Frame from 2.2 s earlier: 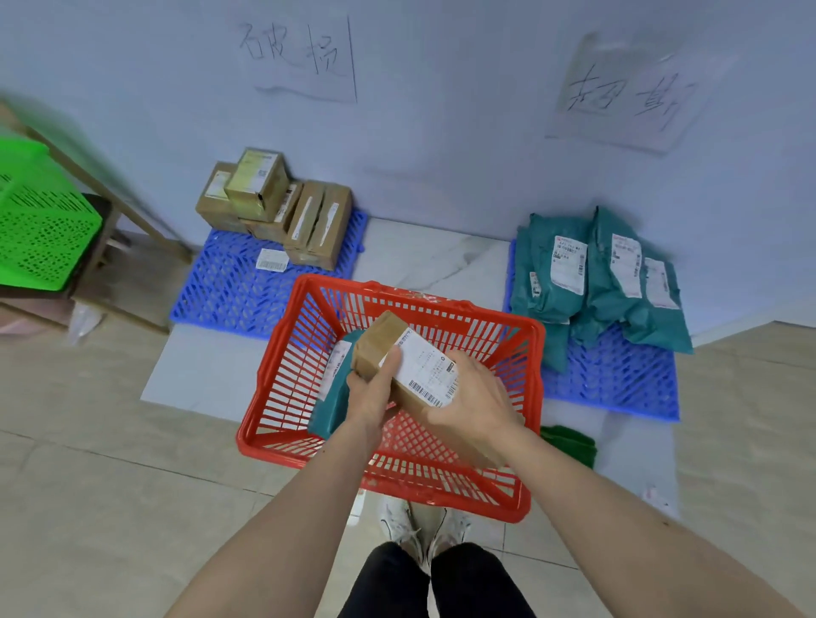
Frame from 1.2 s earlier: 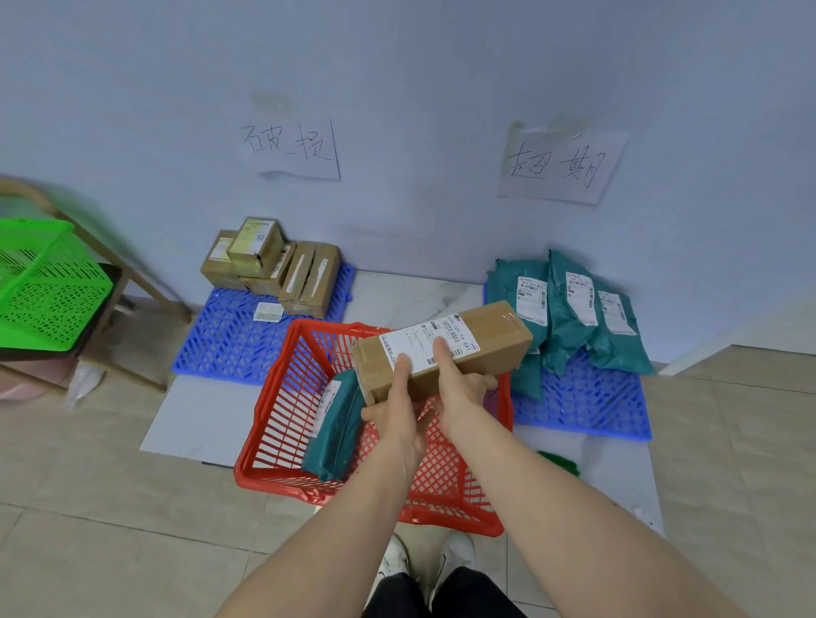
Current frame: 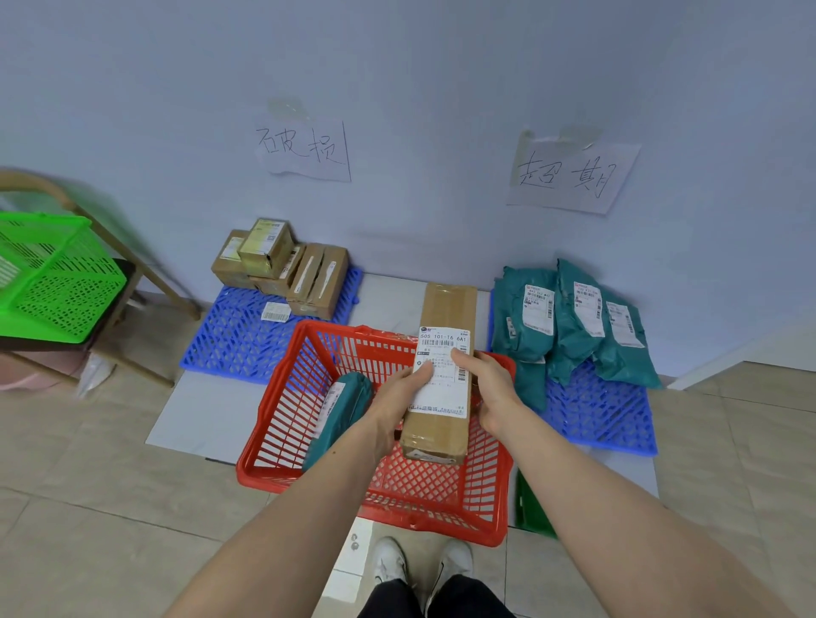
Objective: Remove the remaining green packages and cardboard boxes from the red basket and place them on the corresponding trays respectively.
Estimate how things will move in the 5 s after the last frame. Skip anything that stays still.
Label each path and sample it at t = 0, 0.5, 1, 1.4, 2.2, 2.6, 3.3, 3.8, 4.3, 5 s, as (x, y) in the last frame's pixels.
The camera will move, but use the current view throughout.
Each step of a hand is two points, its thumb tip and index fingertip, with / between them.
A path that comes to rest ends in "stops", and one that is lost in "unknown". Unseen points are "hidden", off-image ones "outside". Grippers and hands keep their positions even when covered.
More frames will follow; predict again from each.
long cardboard box with white label: (441, 373) (384, 359) (237, 332) (183, 323) (236, 321) (265, 327) (264, 326) (245, 312) stops
left hand: (435, 365)/(441, 375) (366, 358)/(380, 364) (178, 332)/(204, 346) (134, 320)/(154, 336) (189, 296)/(171, 302) (223, 314)/(201, 311) (220, 308)/(191, 307) (208, 298)/(199, 302) (252, 291)/(253, 295) (326, 380)/(328, 388)
right hand: (447, 357)/(447, 351) (372, 340)/(394, 334) (195, 340)/(246, 342) (159, 338)/(190, 348) (239, 297)/(256, 310) (274, 311)/(292, 318) (275, 320)/(299, 326) (254, 303)/(274, 311) (289, 306)/(307, 313) (356, 381)/(380, 398)

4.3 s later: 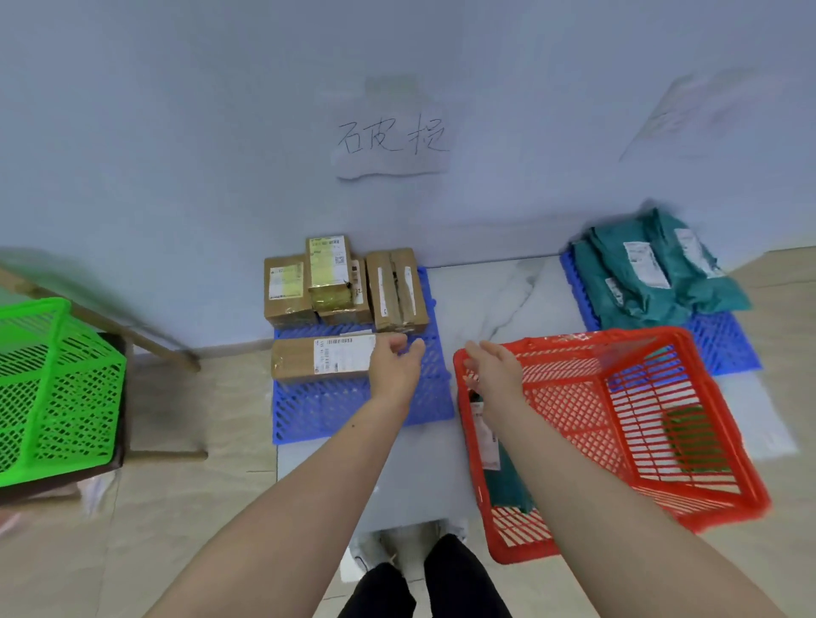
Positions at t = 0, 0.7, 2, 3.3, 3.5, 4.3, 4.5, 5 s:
teal-green mailer package: (500, 461) (500, 461) (510, 447) (542, 441) (560, 440) (623, 396) (631, 399) (698, 403)
left hand: (419, 341)/(410, 343) (510, 410)/(503, 416) (518, 409)/(500, 412) (536, 405)/(530, 419) (561, 407)/(542, 419) (650, 403)/(628, 384) (665, 402)/(636, 380) (740, 410)/(698, 384)
right hand: (466, 345)/(476, 344) (535, 399)/(547, 405) (517, 422)/(520, 428) (568, 422)/(570, 424) (602, 420)/(600, 419) (682, 375)/(675, 373) (694, 371)/(675, 369) (754, 393)/(719, 382)

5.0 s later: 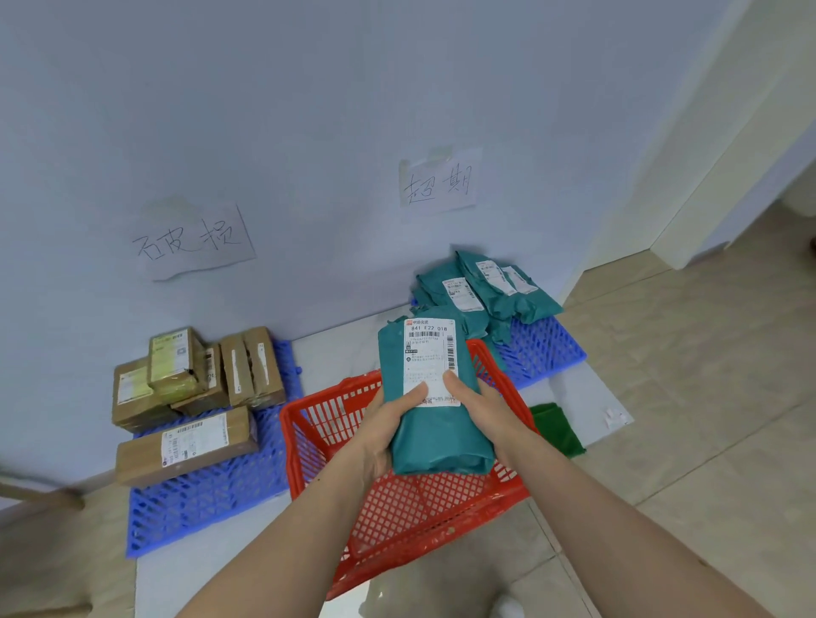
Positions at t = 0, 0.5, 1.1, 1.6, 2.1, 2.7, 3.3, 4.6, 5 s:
teal-green mailer package: (433, 392) (564, 380) (590, 306) (558, 273) (536, 270) (515, 284) (520, 277) stops
left hand: (433, 388)/(427, 377) (577, 378)/(559, 371) (597, 300)/(579, 305) (570, 260)/(549, 273) (528, 270)/(500, 268) (514, 283)/(491, 272) (516, 274)/(490, 264) (542, 295)/(507, 297) (545, 345)/(513, 351)
right hand: (441, 372)/(436, 371) (581, 362)/(565, 363) (604, 288)/(596, 294) (575, 259)/(568, 268) (552, 257)/(555, 269) (526, 267)/(522, 281) (528, 257)/(528, 269) (549, 275)/(549, 269) (551, 329)/(550, 329)

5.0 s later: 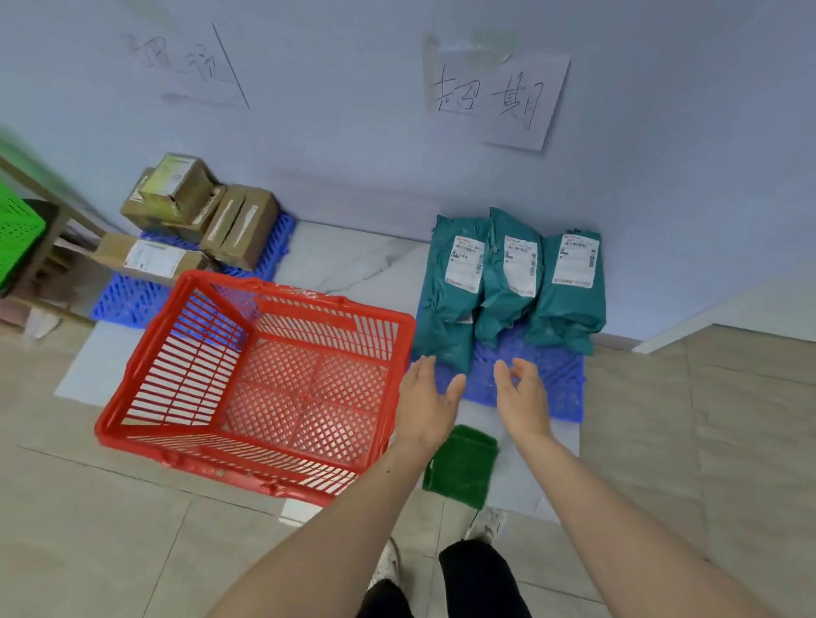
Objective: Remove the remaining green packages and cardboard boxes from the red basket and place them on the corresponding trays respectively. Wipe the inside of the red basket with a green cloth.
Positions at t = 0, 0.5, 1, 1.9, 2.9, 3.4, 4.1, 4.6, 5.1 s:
green cloth: (462, 466) (462, 466) (461, 461) (456, 458) (285, 368) (340, 295) (294, 302) (290, 320) (278, 330)
left hand: (459, 376)/(431, 357) (455, 472)/(439, 475) (447, 469)/(426, 458) (434, 432)/(450, 442) (236, 346)/(263, 355) (259, 301)/(249, 273) (262, 302)/(257, 273) (243, 297)/(255, 272) (235, 295)/(254, 272)
right hand: (498, 363)/(511, 362) (478, 455)/(490, 460) (468, 460)/(478, 470) (459, 443)/(455, 433) (276, 349)/(270, 351) (324, 277)/(345, 271) (290, 287)/(302, 272) (286, 309)/(286, 289) (275, 312)/(276, 298)

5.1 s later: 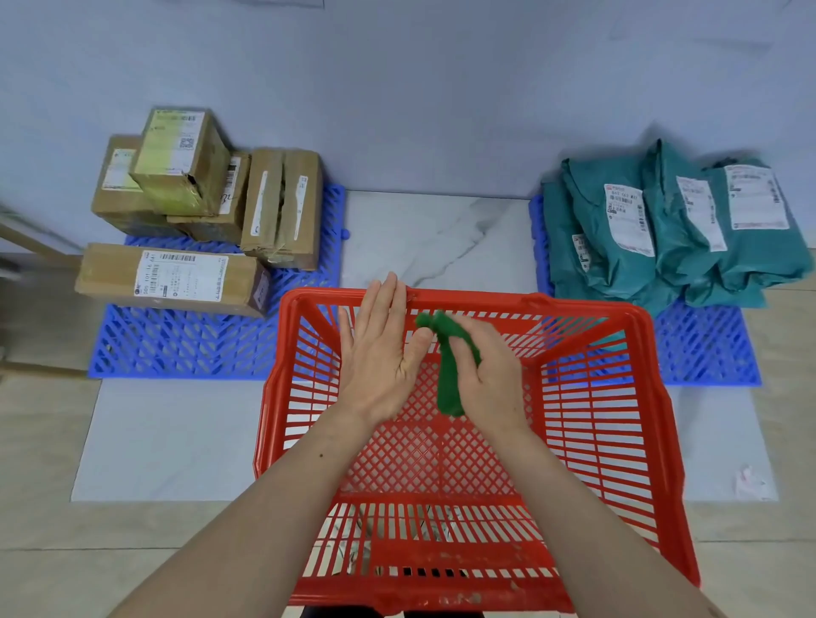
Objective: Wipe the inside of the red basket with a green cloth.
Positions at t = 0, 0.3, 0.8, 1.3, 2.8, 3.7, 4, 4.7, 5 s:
green cloth: (449, 357) (426, 337) (434, 365) (485, 344) (501, 342) (452, 336) (520, 336) (519, 336) (405, 333)
left hand: (422, 324)/(399, 277) (420, 323)/(399, 278) (418, 321)/(399, 278) (427, 325)/(399, 279) (419, 318)/(399, 281) (404, 315)/(402, 277) (407, 315)/(404, 278) (389, 332)/(381, 278) (379, 320)/(375, 281)
right hand: (457, 335)/(448, 313) (423, 313)/(422, 288) (430, 338)/(426, 318) (499, 321)/(504, 301) (497, 331)/(513, 324) (464, 333)/(456, 325) (531, 331)/(532, 321) (531, 331)/(529, 322) (410, 326)/(406, 315)

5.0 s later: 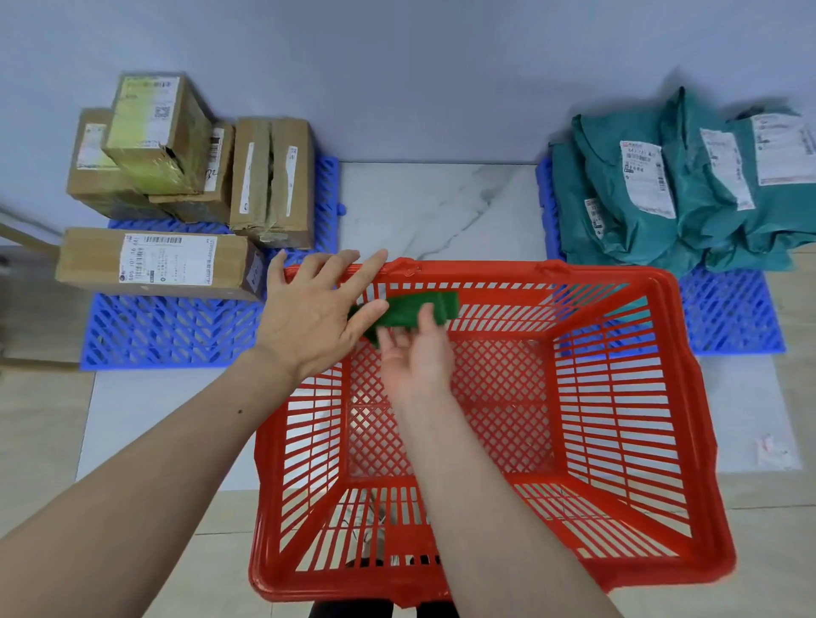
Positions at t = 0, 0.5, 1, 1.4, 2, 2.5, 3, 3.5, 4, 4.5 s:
green cloth: (411, 311) (554, 302) (408, 310) (500, 329) (521, 350) (509, 393) (559, 438) (561, 465) (572, 574) (471, 591)
left hand: (382, 298)/(376, 256) (385, 301)/(379, 255) (385, 303)/(381, 256) (395, 293)/(389, 250) (437, 332)/(442, 319) (477, 392)/(486, 357) (496, 399)/(492, 393) (530, 436)/(541, 423) (435, 535)/(416, 498) (416, 525)/(396, 484)
right hand: (416, 303)/(411, 292) (560, 295)/(550, 295) (430, 295)/(419, 296) (542, 324)/(525, 304) (565, 326)/(558, 309) (520, 358)/(522, 345) (582, 397)/(575, 386) (556, 468)/(550, 436) (564, 583)/(586, 587) (454, 608)/(466, 591)

